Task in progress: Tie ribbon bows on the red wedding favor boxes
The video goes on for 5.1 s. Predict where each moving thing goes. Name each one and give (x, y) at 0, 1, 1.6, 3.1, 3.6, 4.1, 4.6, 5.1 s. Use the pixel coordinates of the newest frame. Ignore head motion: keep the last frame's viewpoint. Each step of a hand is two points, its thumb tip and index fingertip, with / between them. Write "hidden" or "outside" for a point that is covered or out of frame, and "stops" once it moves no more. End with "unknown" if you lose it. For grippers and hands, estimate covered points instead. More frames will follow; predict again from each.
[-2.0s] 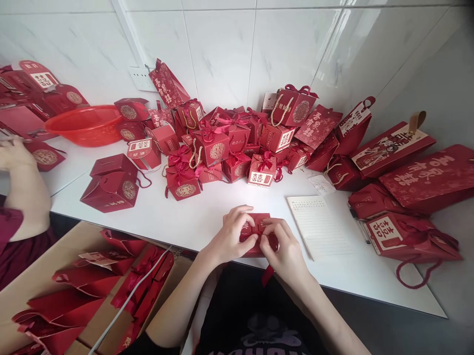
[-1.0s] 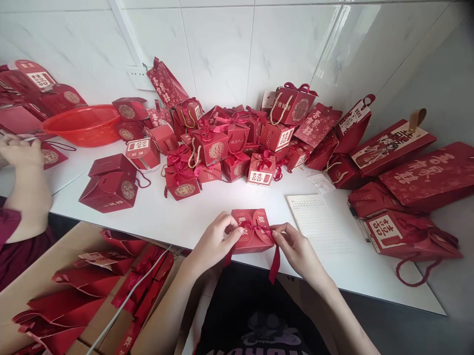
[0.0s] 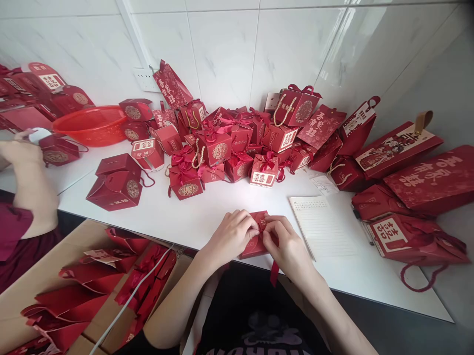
small red favor box with ribbon: (256, 235) (255, 237) (255, 237) (266, 245) (271, 248) (276, 239) (271, 236) (271, 238)
left hand: (254, 229)/(255, 234) (253, 228)/(256, 232) (238, 244)/(231, 249) (253, 201)/(266, 211) (272, 192)/(286, 179) (255, 198)/(250, 199) (262, 227)/(268, 223) (271, 228)/(271, 232)
right hand: (267, 230)/(265, 235) (266, 234)/(264, 241) (270, 232)/(276, 243) (281, 223)/(276, 216) (297, 189)/(289, 200) (287, 205)/(284, 229) (280, 227)/(279, 232) (284, 230)/(282, 237)

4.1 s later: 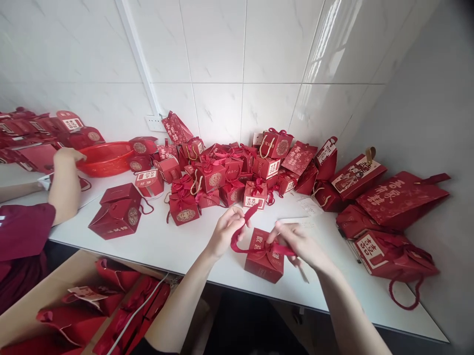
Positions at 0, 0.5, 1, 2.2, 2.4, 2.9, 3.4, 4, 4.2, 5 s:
left hand: (246, 219)/(242, 220) (255, 248)/(260, 244) (264, 248)/(264, 253) (260, 249)/(261, 250) (262, 252)/(263, 255) (265, 252)/(264, 252) (250, 236)/(254, 239) (215, 211)/(218, 221) (216, 206)/(216, 216) (255, 192)/(256, 205)
right hand: (272, 223)/(273, 246) (272, 248)/(271, 253) (275, 250)/(274, 257) (272, 250)/(272, 255) (269, 251)/(268, 255) (274, 247)/(274, 252) (272, 251)/(272, 256) (267, 247)/(265, 251) (270, 248)/(273, 252) (296, 208)/(289, 215)

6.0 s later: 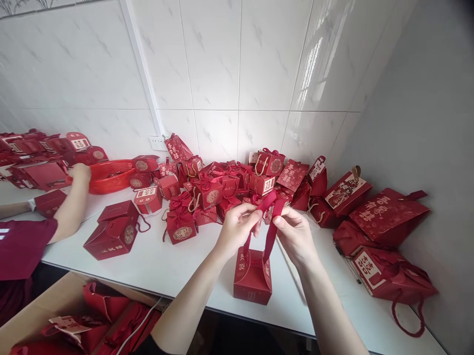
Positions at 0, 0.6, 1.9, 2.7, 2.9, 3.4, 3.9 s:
left hand: (264, 211)/(262, 219) (277, 230)/(278, 230) (262, 216)/(258, 221) (263, 228)/(269, 234) (264, 228)/(269, 237) (249, 230)/(249, 230) (221, 239)/(215, 245)
right hand: (274, 217)/(272, 220) (263, 216)/(268, 213) (261, 267)/(261, 260) (263, 234)/(257, 228) (270, 230)/(260, 225) (293, 223)/(309, 212) (331, 284)/(351, 280)

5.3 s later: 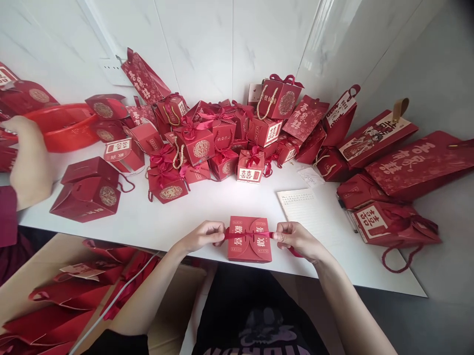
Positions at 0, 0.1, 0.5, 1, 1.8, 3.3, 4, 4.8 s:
small red favor box with ribbon: (249, 240) (250, 238) (251, 242) (250, 257) (239, 233) (240, 231) stops
left hand: (229, 235)/(216, 240) (230, 234)/(217, 239) (214, 230)/(204, 238) (242, 196)/(261, 177) (244, 189)/(258, 168) (235, 208)/(235, 215) (234, 207)/(234, 209) (205, 200)/(194, 188)
right hand: (270, 236)/(282, 240) (270, 236)/(283, 241) (308, 227)/(305, 240) (305, 197)/(270, 190) (248, 218)/(245, 217) (249, 217)/(245, 219) (257, 212)/(252, 211) (269, 218)/(270, 227)

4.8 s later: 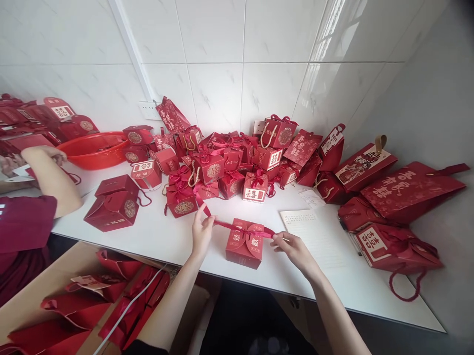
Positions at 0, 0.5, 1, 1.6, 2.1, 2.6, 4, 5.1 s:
small red favor box with ribbon: (245, 244) (243, 238) (243, 237) (253, 245) (242, 247) (240, 247) (248, 256) (250, 259)
left hand: (215, 215)/(206, 204) (191, 210)/(191, 214) (188, 209)/(189, 214) (255, 173)/(247, 184) (233, 178)/(229, 191) (235, 240)/(219, 247) (218, 247)/(220, 254) (234, 248)/(226, 263)
right hand: (273, 233)/(274, 243) (291, 227)/(294, 226) unknown

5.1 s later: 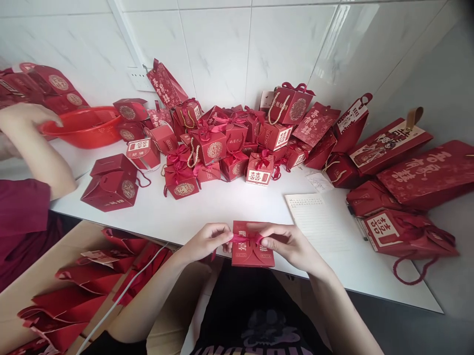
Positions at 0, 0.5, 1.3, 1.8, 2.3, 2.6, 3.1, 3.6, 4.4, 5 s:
left hand: (235, 232)/(227, 246) (229, 248)/(238, 245) (251, 224)/(254, 230) (245, 230)/(247, 235) (251, 233)/(252, 240) (247, 226)/(247, 243) (243, 224)/(239, 245) (233, 240)/(234, 255) (237, 236)/(235, 249) (237, 236)/(228, 248)
right hand: (260, 240)/(256, 244) (253, 234)/(242, 236) (250, 234)/(251, 231) (251, 231)/(259, 235) (252, 230)/(258, 234) (259, 228)/(258, 231) (261, 236)/(254, 239) (276, 236)/(269, 239) (261, 236)/(274, 252) (269, 232)/(281, 245)

